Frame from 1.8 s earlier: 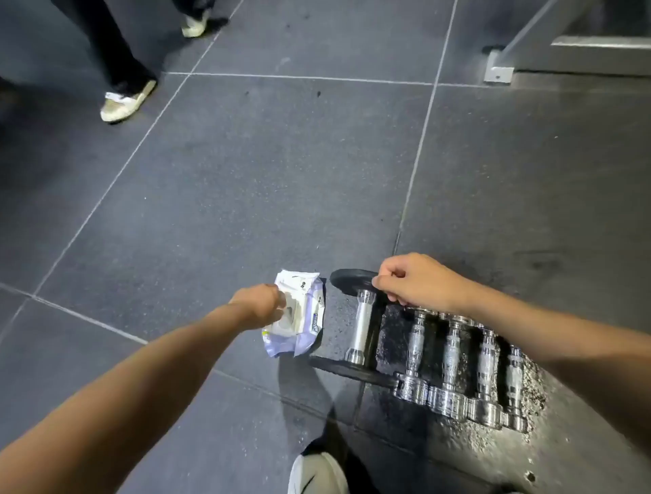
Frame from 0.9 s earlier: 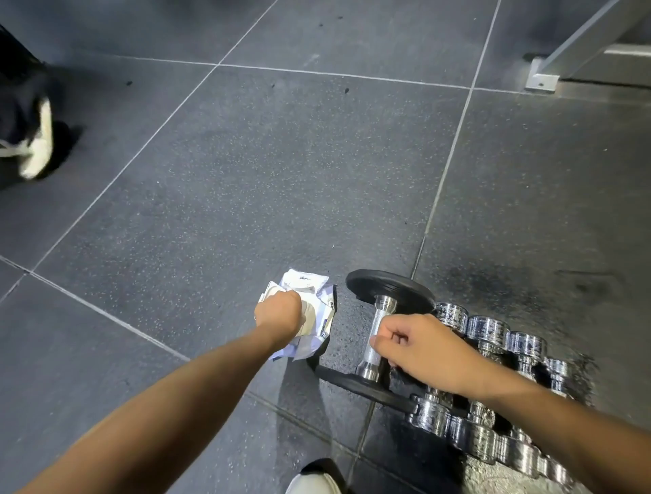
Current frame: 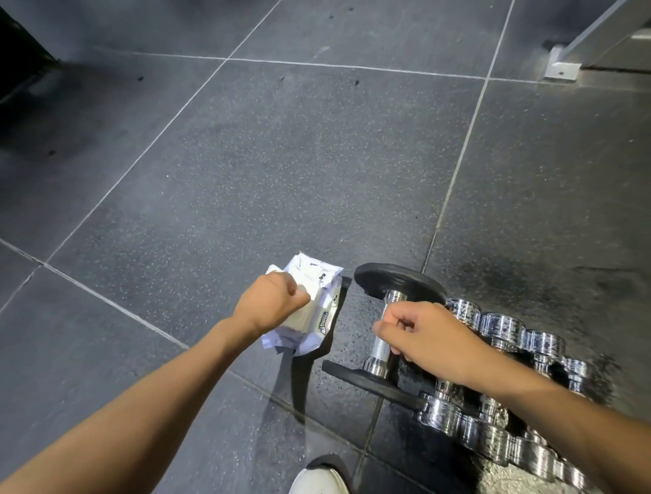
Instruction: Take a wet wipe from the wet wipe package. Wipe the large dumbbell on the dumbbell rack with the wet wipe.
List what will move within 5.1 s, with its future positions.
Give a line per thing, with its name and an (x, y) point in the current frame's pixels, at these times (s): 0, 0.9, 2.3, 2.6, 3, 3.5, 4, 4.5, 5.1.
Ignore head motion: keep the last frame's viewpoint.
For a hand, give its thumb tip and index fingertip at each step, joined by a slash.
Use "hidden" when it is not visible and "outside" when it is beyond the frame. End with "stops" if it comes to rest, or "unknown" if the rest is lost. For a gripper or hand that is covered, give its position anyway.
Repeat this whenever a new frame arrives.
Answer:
white wet wipe: (302, 308) (394, 299) (410, 315) (407, 329) (396, 323) (383, 339) (369, 335) (371, 315) (382, 302)
purple and white wet wipe package: (306, 305) (314, 318) stops
left hand: (296, 295)/(282, 305) (380, 295)/(380, 282) (392, 281)/(401, 283) (382, 284)/(386, 288) (371, 276)/(365, 277) (361, 299)/(358, 289) (369, 333)/(362, 334) (359, 281)/(359, 294) (374, 314)/(372, 342)
right hand: (376, 322)/(396, 344) (407, 289)/(397, 284) (444, 324)/(443, 312) (446, 329)/(438, 317) (438, 337)/(423, 337) (439, 362)/(430, 339) (389, 355)/(395, 348) (401, 320)/(391, 297) (392, 330)/(364, 309)

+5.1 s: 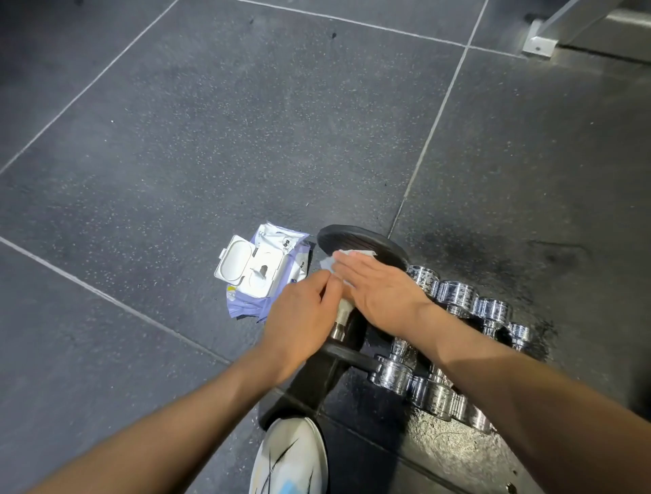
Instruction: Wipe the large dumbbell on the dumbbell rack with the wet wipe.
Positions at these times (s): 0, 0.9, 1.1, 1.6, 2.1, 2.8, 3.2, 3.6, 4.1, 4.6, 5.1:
white wet wipe: (344, 267) (346, 278) (349, 300) (347, 299) (346, 289) (342, 304) (341, 306) (342, 294) (334, 270) (355, 310) (346, 284)
left hand: (333, 276)/(330, 305) (327, 282)/(324, 313) (328, 282)/(325, 312) (317, 279)/(321, 306) (314, 277)/(317, 306) (311, 276)/(313, 305) (312, 276)/(315, 305) (316, 278)/(319, 306) stops
right hand: (352, 295)/(325, 274) (367, 319)/(344, 286) (374, 309)/(332, 288) (375, 334)/(323, 319) (390, 317)/(336, 292) (379, 339)/(324, 322) (375, 325)/(325, 308) (346, 326)/(320, 319) (382, 317)/(353, 277) (349, 312)/(349, 325) (354, 262)/(346, 276)

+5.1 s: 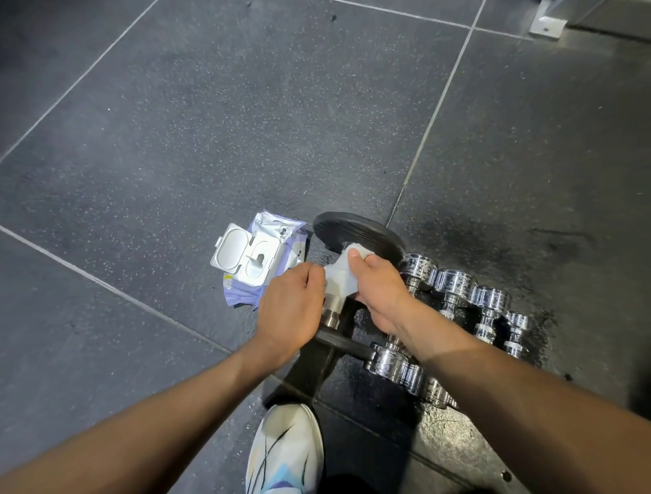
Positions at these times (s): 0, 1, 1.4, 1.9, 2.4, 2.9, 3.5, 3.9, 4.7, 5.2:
white wet wipe: (343, 272) (341, 295) (342, 297) (341, 299) (358, 306) (358, 278) (352, 261) (353, 260) (362, 285) (348, 291)
right hand: (351, 250)/(343, 265) (315, 321)/(328, 315) (316, 318)/(331, 307) (322, 322)/(319, 314) (354, 329)/(346, 308) (372, 271)/(366, 244) (372, 286)/(337, 244) (379, 279)/(339, 235) (371, 269)/(364, 252) (359, 319)/(327, 296)

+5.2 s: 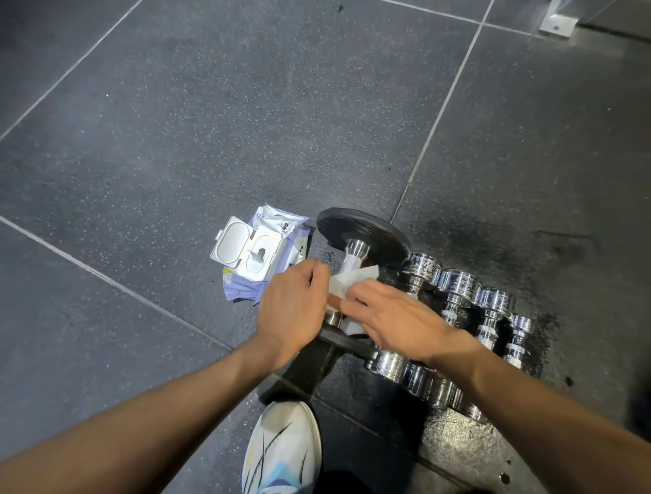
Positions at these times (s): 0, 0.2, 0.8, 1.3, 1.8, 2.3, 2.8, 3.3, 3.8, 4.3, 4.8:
white wet wipe: (351, 288) (355, 262) (349, 285) (352, 269) (370, 280) (339, 289) (337, 269) (333, 255) (332, 287) (333, 289) (347, 280)
left hand: (318, 262)/(316, 292) (317, 264)/(315, 294) (318, 264)/(315, 294) (318, 263)/(315, 292) (316, 265)/(315, 293) (312, 263)/(314, 292) (314, 264)/(318, 293) (310, 262)/(313, 291) (307, 263)/(308, 290) (306, 264)/(305, 291) (306, 264)/(302, 290)
right hand: (361, 317)/(330, 293) (381, 286)/(350, 246) (357, 311)/(325, 287) (360, 293)/(333, 266) (369, 287)/(356, 274) (366, 319)/(330, 308) (336, 292)/(334, 291) (365, 286)/(334, 266) (395, 321)/(330, 300) (381, 315)/(331, 291) (357, 290)/(351, 275)

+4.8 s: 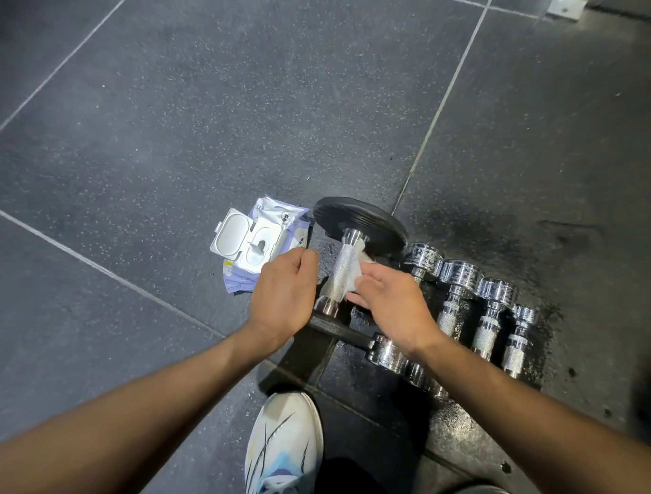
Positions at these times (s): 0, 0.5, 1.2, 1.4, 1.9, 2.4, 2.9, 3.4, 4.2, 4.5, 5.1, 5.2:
white wet wipe: (348, 272) (348, 264) (336, 282) (339, 281) (347, 289) (336, 276) (338, 254) (348, 261) (335, 272) (344, 269) (340, 280) (346, 278)
left hand: (306, 256)/(302, 282) (307, 254)/(303, 282) (307, 254)/(306, 281) (310, 254)/(308, 282) (310, 256)/(309, 283) (309, 254)/(308, 283) (319, 241)/(315, 266) (310, 241)/(309, 257) (291, 238)/(294, 253) (292, 237)/(294, 250) (305, 261)/(298, 243) (305, 262)/(303, 245)
right hand: (358, 282)/(352, 267) (348, 263)/(343, 249) (329, 302)/(345, 297) (307, 295)/(336, 293) (344, 300)/(340, 290) (341, 287)/(329, 278) (362, 232)/(339, 233) (374, 278)/(358, 244) (355, 292)/(366, 268) (381, 257)/(384, 250) (346, 257)/(315, 230) (351, 244)/(321, 215)

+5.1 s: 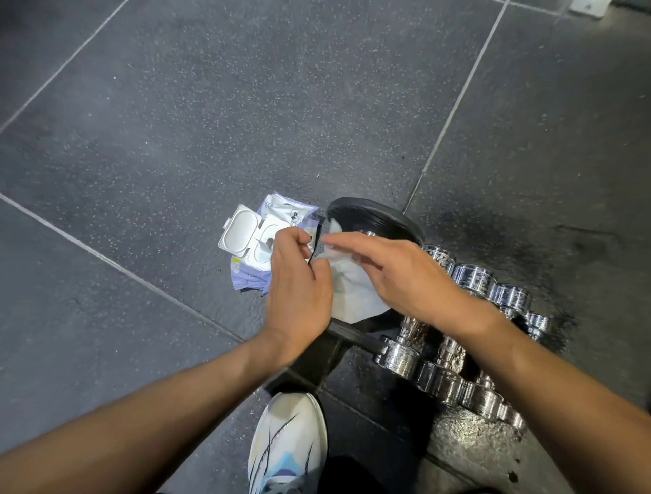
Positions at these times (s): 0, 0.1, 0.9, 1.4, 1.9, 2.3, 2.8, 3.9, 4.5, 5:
white wet wipe: (351, 281) (357, 280) (354, 258) (356, 269) (351, 294) (347, 306) (351, 295) (342, 314) (351, 286) (344, 292)
left hand: (315, 261)/(309, 242) (316, 262)/(314, 245) (317, 263)/(325, 252) (319, 264)/(326, 251) (320, 260)/(326, 253) (322, 264)/(329, 254) (319, 263)/(327, 252) (313, 262)/(321, 252) stops
right hand: (357, 258)/(327, 230) (363, 245)/(334, 215) (355, 295)/(335, 284) (372, 304)/(330, 288) (354, 276)/(354, 278) (349, 288)/(356, 288) (352, 289)/(354, 290) (346, 305)/(353, 300) (352, 255)/(349, 263) (355, 276)/(348, 277)

